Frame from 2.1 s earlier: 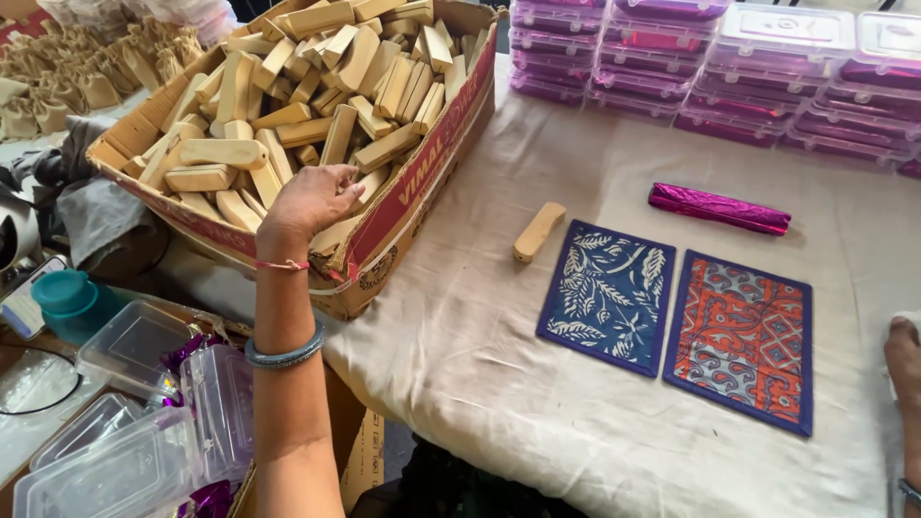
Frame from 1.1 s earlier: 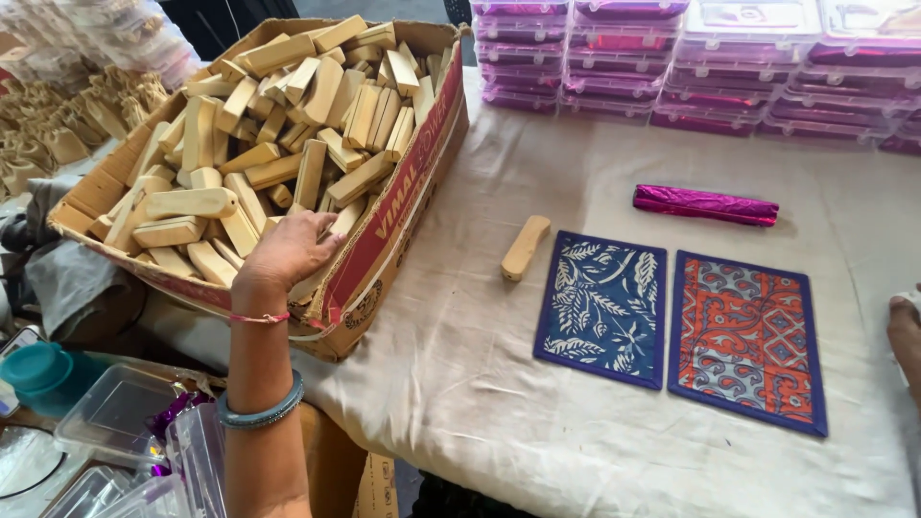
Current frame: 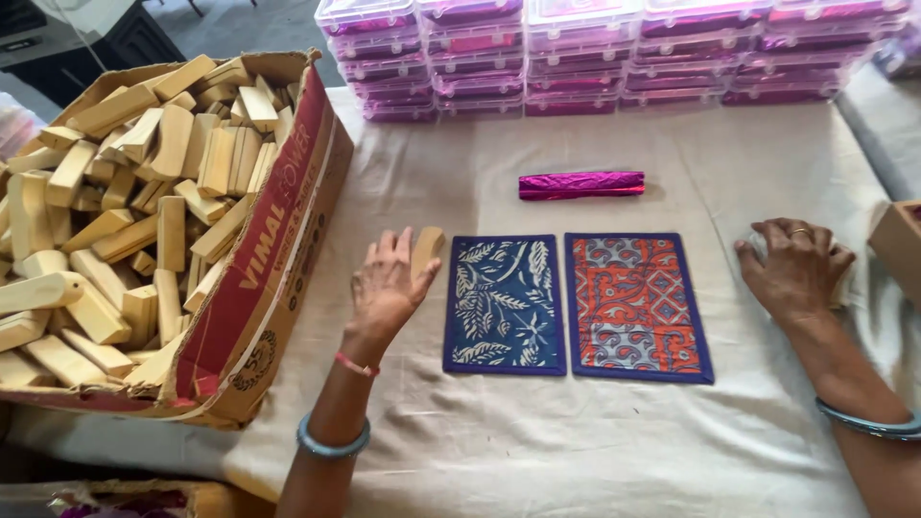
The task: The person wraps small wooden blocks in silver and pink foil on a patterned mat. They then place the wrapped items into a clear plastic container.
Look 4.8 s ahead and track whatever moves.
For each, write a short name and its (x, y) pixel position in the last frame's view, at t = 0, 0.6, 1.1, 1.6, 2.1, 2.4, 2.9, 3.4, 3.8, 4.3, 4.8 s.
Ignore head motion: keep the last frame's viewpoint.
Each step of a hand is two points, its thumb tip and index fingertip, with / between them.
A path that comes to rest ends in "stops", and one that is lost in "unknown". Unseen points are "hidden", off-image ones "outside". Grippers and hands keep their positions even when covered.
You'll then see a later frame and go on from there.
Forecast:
small wooden block: (426, 252) (555, 270) (566, 279) stops
left hand: (437, 263)/(408, 230) (543, 286)/(539, 249) (555, 299)/(556, 252) (557, 299)/(557, 250) (493, 390)/(495, 345) (397, 486)/(399, 446) outside outside outside outside outside
right hand: (740, 247)/(757, 234) (746, 245)/(760, 236) (744, 243)/(757, 239) (748, 246)/(762, 242) (752, 253)/(765, 245) stops

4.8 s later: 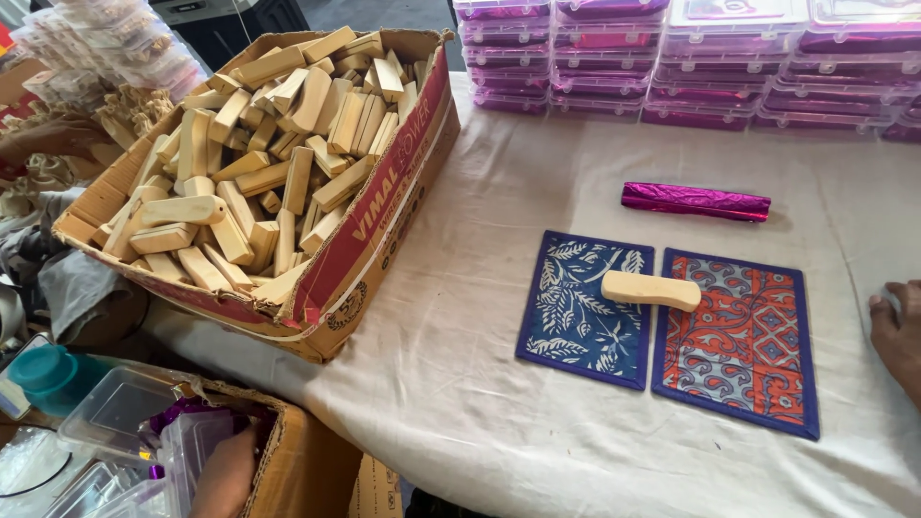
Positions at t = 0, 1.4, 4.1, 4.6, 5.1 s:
pink and silver foil sheet: hidden hidden (186, 424) (219, 443) (386, 370)
left hand: (262, 441)/(269, 431) (246, 470)/(233, 409) (203, 402)/(194, 374) (309, 427)/(304, 407) (474, 394)/(489, 377)

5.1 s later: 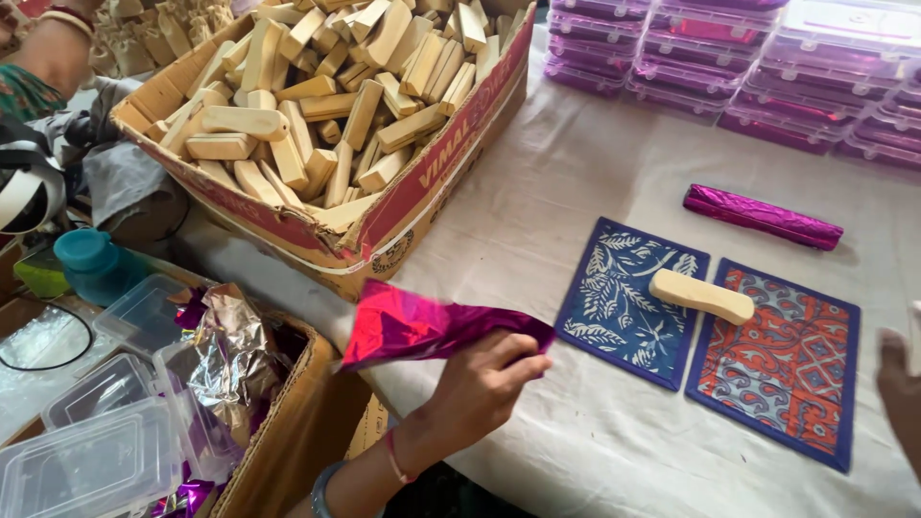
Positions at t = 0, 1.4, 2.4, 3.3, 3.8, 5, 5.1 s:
small wooden block: (701, 296) (701, 296) (736, 287) (894, 334) stops
pink and silver foil sheet: (439, 328) (686, 305) (627, 269) (667, 318) (685, 332) (696, 332) (696, 329)
left hand: (523, 371)/(545, 358) (697, 314)/(690, 301) (626, 268)/(644, 259) (647, 296)/(664, 303) (644, 296)/(637, 307) (737, 348)/(742, 296) (735, 348)/(742, 295)
right hand: (870, 357)/(890, 373) (736, 327)/(724, 318) (751, 310)/(763, 277) (748, 311)/(737, 296) (777, 303)/(777, 299) (772, 308)/(778, 307) (773, 307)/(779, 308)

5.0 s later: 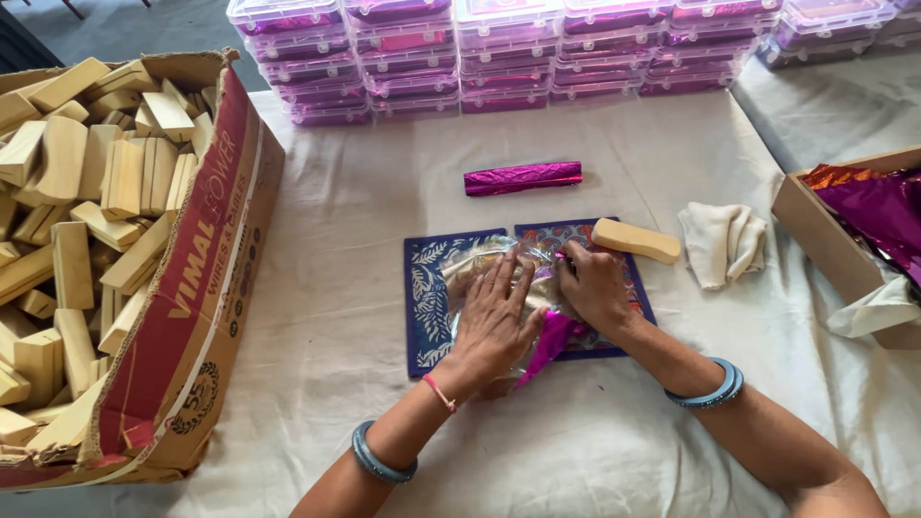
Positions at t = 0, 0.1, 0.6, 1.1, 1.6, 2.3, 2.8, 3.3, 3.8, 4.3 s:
small wooden block: (636, 240) (636, 240) (636, 240) (636, 240) (629, 236) (519, 302) (520, 255) (519, 263) stops
left hand: (547, 310)/(531, 262) (546, 309)/(532, 260) (549, 322)/(538, 272) (551, 325)/(538, 269) (554, 326)/(539, 269) (548, 320)/(535, 272) (537, 317)/(530, 271) (557, 342)/(533, 304) (567, 355)/(538, 295) (567, 354)/(537, 295)
right hand: (558, 259)/(562, 255) (558, 258)/(563, 255) (551, 255)/(557, 244) (563, 252)/(573, 243) (591, 242)/(607, 215) (536, 321)/(513, 284) (538, 270)/(520, 237) (527, 277)/(520, 242) (527, 275)/(518, 247) (536, 251)/(544, 216)

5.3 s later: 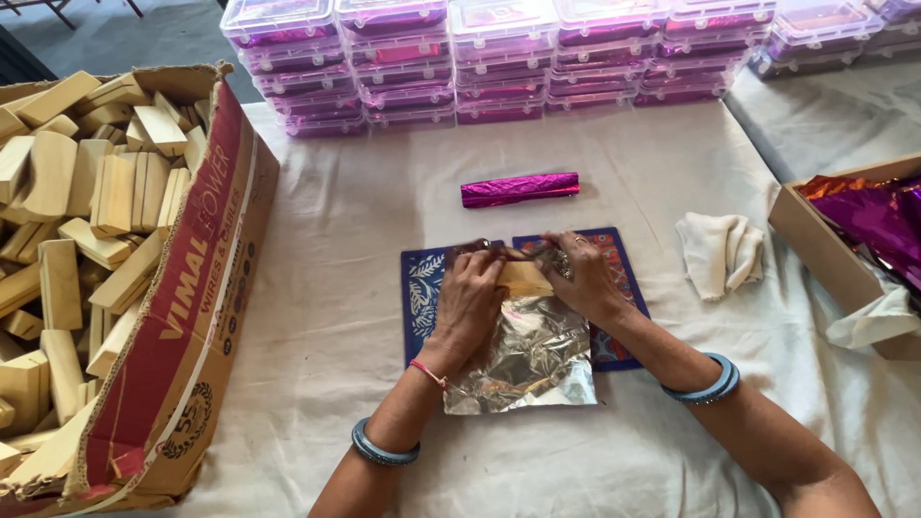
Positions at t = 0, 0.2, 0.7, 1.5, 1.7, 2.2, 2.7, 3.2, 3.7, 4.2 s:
left hand: (506, 293)/(500, 258) (504, 294)/(499, 261) (493, 287)/(477, 235) (488, 275)/(487, 258) (487, 275)/(489, 262) (490, 275)/(487, 243) (487, 269)/(487, 260) (482, 270)/(486, 263) (489, 288)/(492, 274) (500, 302)/(501, 287)
right hand: (541, 258)/(546, 240) (543, 258)/(542, 245) (546, 266)/(540, 259) (550, 278)/(541, 267) (540, 281)/(537, 263) (532, 292)/(531, 277) (533, 293)/(532, 264) (533, 282)/(540, 259) (544, 285)/(536, 270) (560, 281)/(548, 269)

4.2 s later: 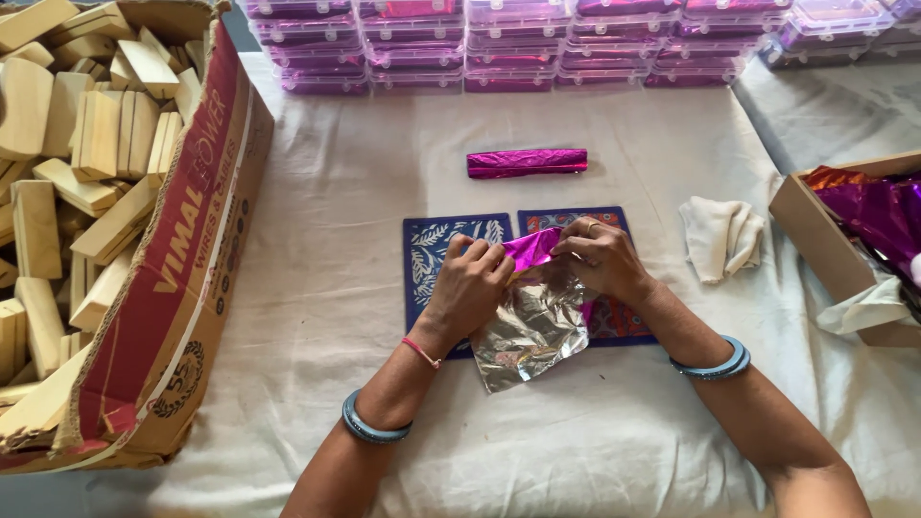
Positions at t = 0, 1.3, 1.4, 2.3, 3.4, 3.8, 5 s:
pink and silver foil sheet: (530, 305) (515, 300) (512, 300) (516, 299) (513, 299) stops
left hand: (505, 278)/(507, 264) (483, 259)/(457, 246) (495, 267)/(475, 232) (488, 269)/(484, 235) (487, 268)/(483, 233) (463, 265)/(465, 221) (493, 268)/(492, 223)
right hand: (565, 260)/(555, 247) (541, 265)/(541, 231) (542, 263)/(543, 231) (598, 234)/(585, 228) (543, 265)/(544, 232) stops

